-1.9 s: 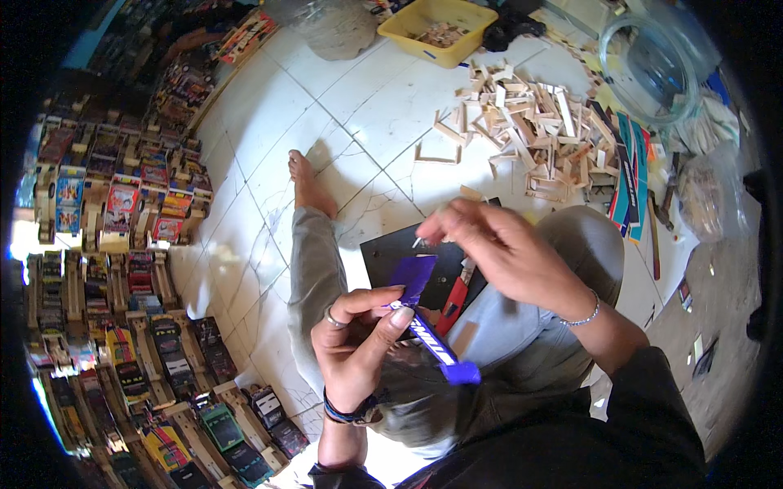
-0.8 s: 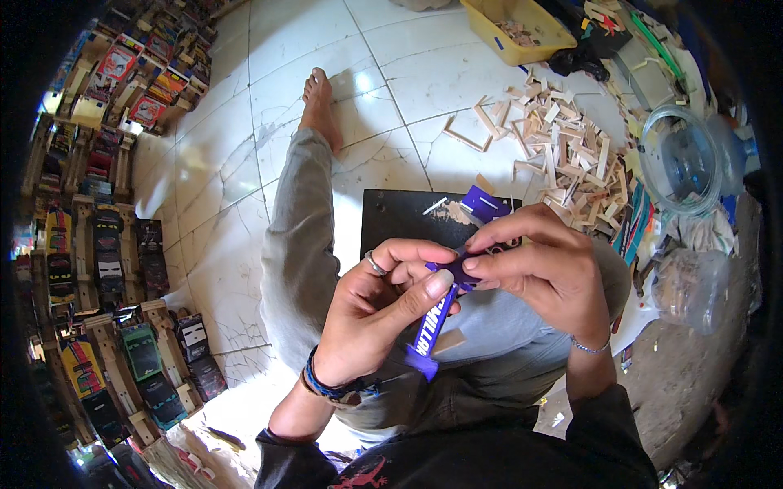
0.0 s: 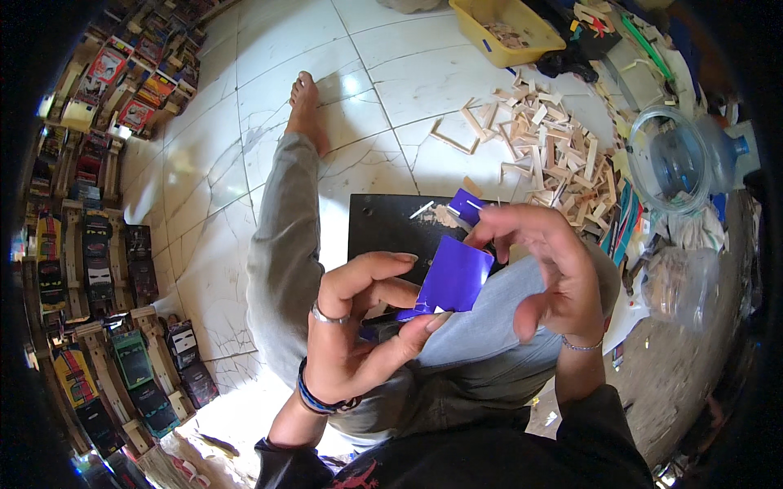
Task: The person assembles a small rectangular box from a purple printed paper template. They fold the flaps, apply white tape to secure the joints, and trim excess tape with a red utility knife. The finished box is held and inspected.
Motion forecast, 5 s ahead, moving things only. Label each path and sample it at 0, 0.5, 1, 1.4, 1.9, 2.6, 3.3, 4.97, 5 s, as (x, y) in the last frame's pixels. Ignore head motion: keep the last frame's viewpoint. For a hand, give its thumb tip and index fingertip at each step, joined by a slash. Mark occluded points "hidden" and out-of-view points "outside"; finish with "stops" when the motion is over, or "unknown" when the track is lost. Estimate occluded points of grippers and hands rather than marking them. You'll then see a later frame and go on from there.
wooden frame piece with purple printed sticker: (438, 293) (446, 295) (428, 307) (417, 307) (419, 312) (431, 288) (437, 299) (410, 317) (408, 316)
left hand: (430, 322)/(393, 255) (451, 327)/(435, 314) (445, 324)/(402, 312) (429, 321)/(377, 311) (423, 327)/(384, 292) (415, 299)/(379, 224) (427, 310)/(412, 251) (404, 289)/(407, 244) (401, 286)/(405, 242)
right hand: (488, 338)/(479, 238) (452, 283)/(456, 262) (434, 293)/(441, 269) (422, 294)/(429, 270) (428, 298)/(434, 279) (470, 268)/(447, 249) (467, 324)/(447, 268) (459, 313)/(468, 273) (460, 307)/(468, 269)

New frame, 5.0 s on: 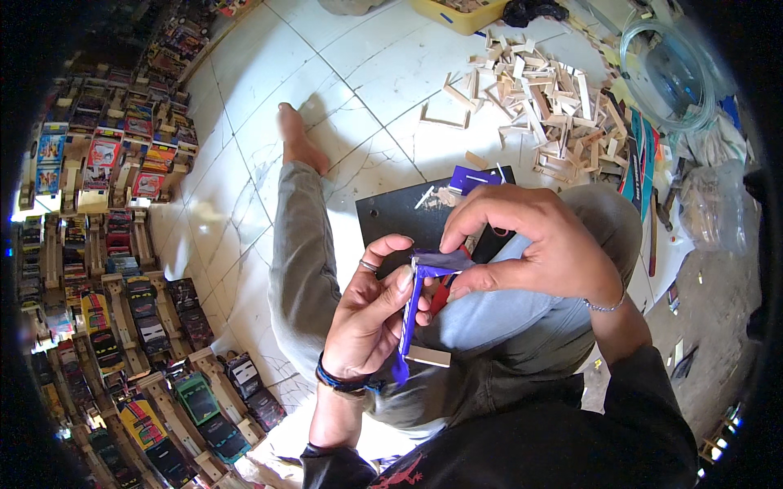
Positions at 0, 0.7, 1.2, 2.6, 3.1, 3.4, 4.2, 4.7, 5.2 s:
wooden frame piece with purple printed sticker: (412, 306) (417, 301) (428, 251) (417, 236) (400, 256) (407, 263) (417, 258) (419, 270) (419, 271)
left hand: (400, 278)/(401, 235) (419, 270)/(413, 240) (428, 272)/(415, 251) (433, 273)/(419, 245) (418, 264)/(370, 229) (426, 279)/(370, 249) (424, 283)/(349, 250) (416, 301)/(345, 279) (422, 300)/(347, 263)
right hand: (461, 287)/(456, 247) (458, 264)/(449, 248) (463, 271)/(448, 251) (452, 251)/(437, 238) (446, 253)/(435, 232) (447, 250)/(446, 234) (454, 260)/(435, 212) (452, 286)/(428, 229) (449, 282)/(429, 233)

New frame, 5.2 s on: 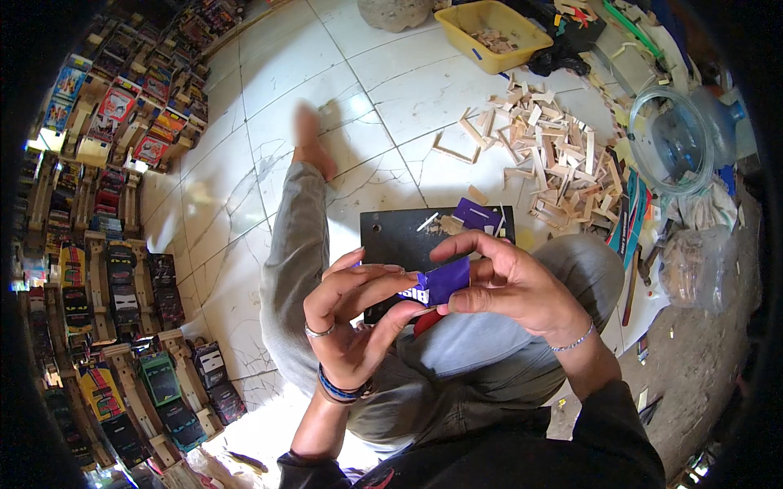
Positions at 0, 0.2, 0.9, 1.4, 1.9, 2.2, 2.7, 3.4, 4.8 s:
wooden frame piece with purple printed sticker: (426, 289) (406, 269) (387, 271) (374, 268) (377, 278) (370, 277) (375, 275) (380, 286) (373, 272)
left hand: (422, 316)/(363, 270) (416, 304)/(368, 270) (397, 300)/(411, 279) (367, 294)/(390, 278) (381, 303)/(397, 283) (378, 310)/(394, 293) (402, 313)/(399, 299) (391, 326)/(412, 308) (406, 294)/(398, 291)
right hand: (452, 303)/(438, 255) (449, 291)/(445, 246) (438, 325)/(441, 302) (453, 323)/(443, 302) (436, 323)/(432, 294) (438, 333)/(428, 300) (439, 337)/(432, 310) (434, 353)/(432, 329) (445, 317)/(433, 292)

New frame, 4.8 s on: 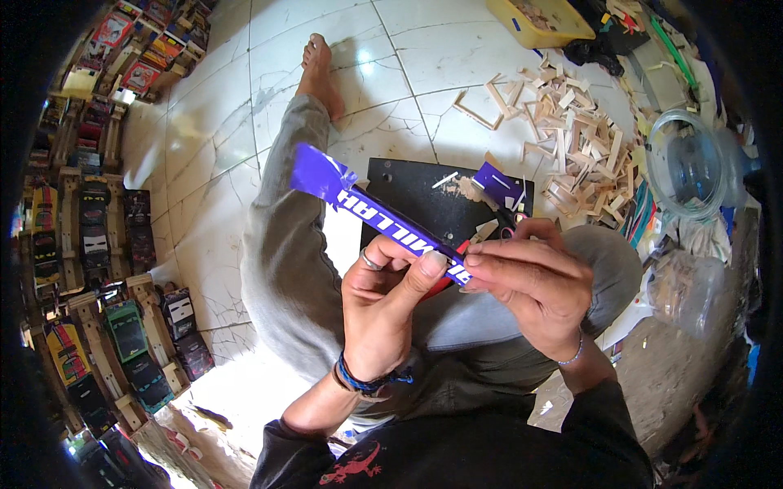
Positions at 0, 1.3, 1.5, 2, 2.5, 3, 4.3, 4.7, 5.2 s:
wooden frame piece with purple printed sticker: (394, 227) (393, 220) (384, 218) (401, 213) (385, 211) (447, 249) (478, 264) (480, 279) (477, 279)
left hand: (432, 259)/(421, 255) (420, 250)/(414, 249) (409, 237)/(405, 234) (413, 245)/(418, 217) (390, 231)/(404, 211) (457, 276)/(449, 259) (469, 289)/(471, 266) (471, 307)/(472, 287) (473, 297)/(476, 258)
right hand: (469, 293)/(467, 263) (451, 300)/(462, 254) (449, 290)/(471, 221) (461, 258)/(477, 223) (453, 273)/(476, 227) (463, 273)/(471, 242) (482, 248)/(486, 233) (489, 259)/(480, 208) (505, 250)/(489, 230)

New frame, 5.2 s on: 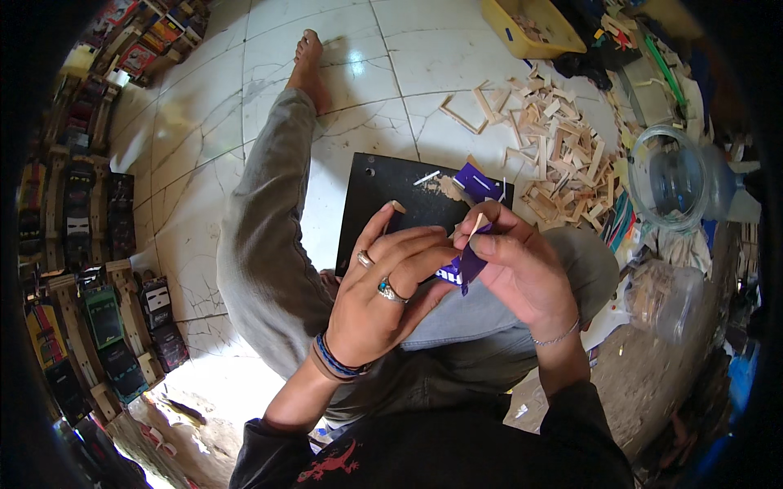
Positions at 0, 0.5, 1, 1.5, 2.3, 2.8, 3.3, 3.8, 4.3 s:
wooden frame piece with purple printed sticker: (455, 270) (440, 284) (450, 314) (457, 336) (395, 288) (463, 340) (460, 336) (443, 308) (418, 274)
left hand: (450, 290)/(455, 249) (433, 289)/(430, 258) (437, 313)/(446, 283) (443, 332)/(451, 309) (447, 353)/(455, 354) (441, 327)/(424, 350) (439, 321)/(425, 344) (433, 338)/(436, 295) (418, 304)/(412, 256)
right hand: (483, 243)/(468, 223) (463, 300)/(474, 279) (468, 343)/(472, 313) (475, 363)/(472, 334) (489, 367)/(490, 334) (491, 355)/(493, 331) (486, 349)/(481, 326) (484, 311)/(466, 272) (453, 239)/(437, 211)

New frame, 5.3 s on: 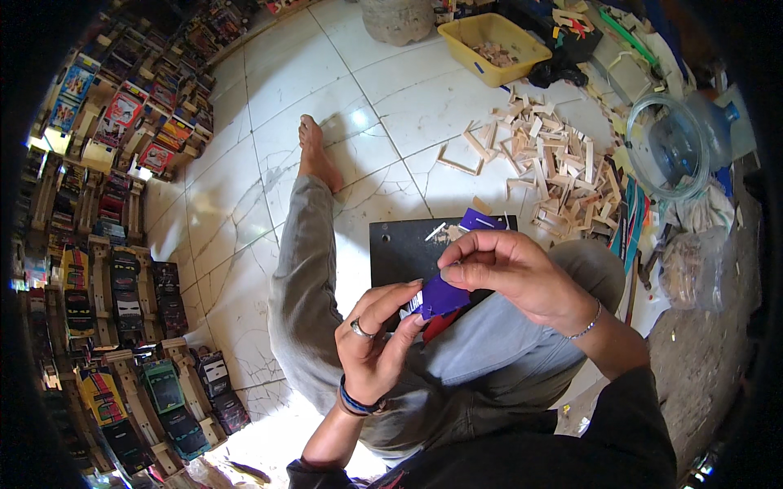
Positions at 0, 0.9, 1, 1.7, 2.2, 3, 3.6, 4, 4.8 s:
wooden frame piece with purple printed sticker: (428, 300) (427, 292) (427, 292) (420, 311) (418, 322) (423, 343) (425, 308) (427, 315) (432, 317)
left hand: (422, 317)/(413, 286) (432, 308)/(427, 269) (431, 306)/(427, 269) (430, 297)/(422, 266) (415, 291)/(417, 264) (431, 326)/(417, 302) (433, 335)/(417, 317) (420, 324)/(395, 276) (433, 331)/(393, 267)
right hand: (453, 276)/(440, 266) (453, 281)/(440, 266) (453, 282)/(440, 266) (452, 284)/(439, 257) (450, 280)/(445, 264) (448, 305)/(431, 280) (456, 306)/(435, 290) (464, 310)/(433, 293) (465, 307)/(439, 296)

